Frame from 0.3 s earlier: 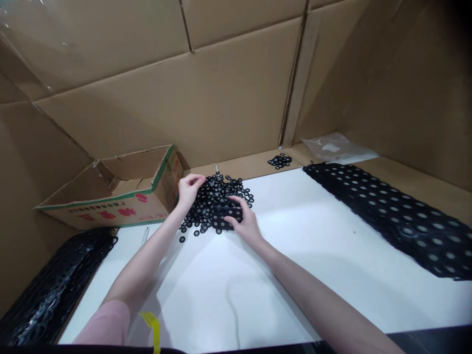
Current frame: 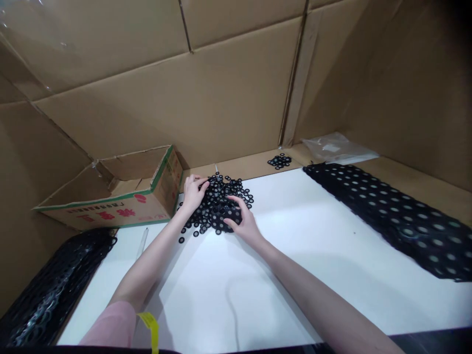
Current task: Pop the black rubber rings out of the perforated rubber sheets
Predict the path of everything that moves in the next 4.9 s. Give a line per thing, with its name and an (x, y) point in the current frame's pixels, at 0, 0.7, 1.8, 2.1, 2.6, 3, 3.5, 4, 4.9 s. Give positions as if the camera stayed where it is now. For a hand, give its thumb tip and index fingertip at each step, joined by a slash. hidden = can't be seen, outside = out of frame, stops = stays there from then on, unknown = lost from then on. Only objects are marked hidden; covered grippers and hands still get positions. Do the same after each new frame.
left hand: (208, 183)/(209, 180) (231, 211)/(234, 214) (212, 187)/(215, 184) (222, 209)/(225, 197) (222, 213)/(223, 207) (220, 212)/(220, 214) (223, 211)/(225, 206) (204, 186)/(208, 190) (234, 216)/(236, 211)
right hand: (227, 219)/(228, 198) (229, 217)/(226, 196) (227, 214)/(229, 195) (230, 209)/(236, 193) (223, 215)/(230, 197) (225, 216)/(228, 199) (226, 216)/(228, 199) (225, 220)/(224, 201) (229, 216)/(230, 195)

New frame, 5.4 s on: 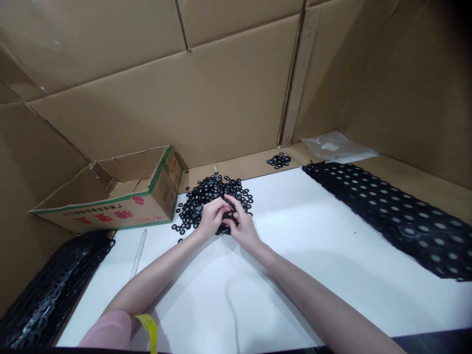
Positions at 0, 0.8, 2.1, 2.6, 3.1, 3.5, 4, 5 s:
left hand: (226, 206)/(230, 213) (209, 186)/(212, 185) (226, 218)/(229, 206) (222, 211)/(228, 202) (224, 213)/(227, 207) (223, 212)/(229, 209) (220, 208)/(224, 203) (225, 208)/(230, 204)
right hand: (228, 219)/(224, 196) (228, 209)/(235, 193) (225, 213)/(234, 193) (225, 214)/(232, 193) (224, 215)/(232, 195) (225, 215)/(232, 196) stops

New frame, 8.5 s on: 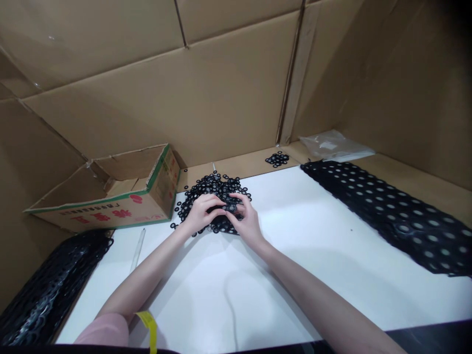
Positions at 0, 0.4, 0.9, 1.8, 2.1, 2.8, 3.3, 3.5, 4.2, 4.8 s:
black perforated rubber sheet: (228, 209) (228, 210) (222, 208) (227, 210) (227, 209) (226, 210) (218, 206) (216, 203) (221, 200) (169, 166)
left hand: (226, 211)/(226, 207) (224, 206)/(225, 210) (212, 194)/(214, 202) (225, 205)/(228, 204) (224, 205)/(227, 204) (225, 207)/(224, 215) (208, 190)/(209, 196) (202, 182)/(204, 184) (206, 180)/(206, 182) (147, 143)/(148, 143)
right hand: (227, 211)/(230, 197) (226, 212)/(230, 196) (224, 214)/(228, 200) (225, 212)/(230, 197) (227, 210)/(231, 198) (226, 212)/(229, 201) (224, 215)/(226, 205) (224, 215)/(225, 202) (240, 201)/(243, 193) (220, 217)/(220, 205)

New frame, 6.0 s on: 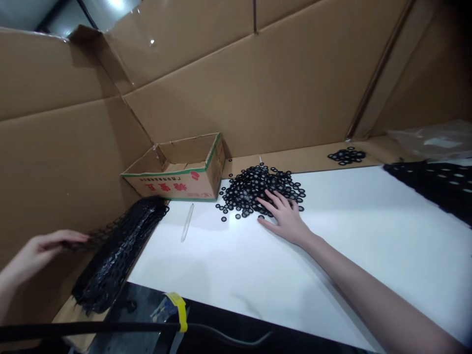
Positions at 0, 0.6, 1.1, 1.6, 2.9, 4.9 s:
black perforated rubber sheet: (111, 232) (122, 249) hidden hidden hidden hidden
handful of black rubber rings: hidden hidden (247, 194) (246, 188) (228, 155) (197, 167)
left hand: (75, 240)/(82, 241) (151, 225)/(158, 221) (256, 218)/(246, 180) (256, 197)/(255, 179) (237, 141)/(236, 143) (199, 173)/(202, 174)
right hand: (260, 217)/(258, 200) (260, 218)/(259, 199) (265, 213)/(276, 180) (261, 206)/(267, 177) (262, 202)/(266, 180) (262, 202)/(266, 179)

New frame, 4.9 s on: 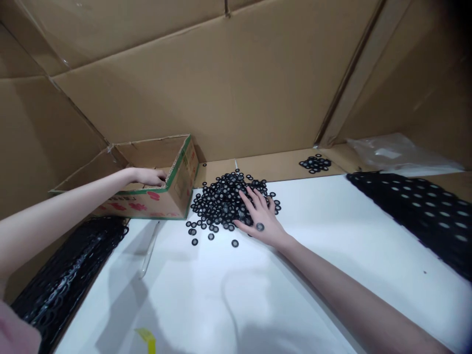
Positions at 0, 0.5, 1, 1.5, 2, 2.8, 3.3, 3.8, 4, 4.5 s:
left hand: (163, 186)/(168, 187) (165, 180)/(163, 175) outside outside outside unknown
right hand: (237, 219)/(240, 191) (239, 224)/(245, 192) (262, 230)/(259, 212) (264, 239)/(266, 219) (266, 240)/(266, 221) unknown

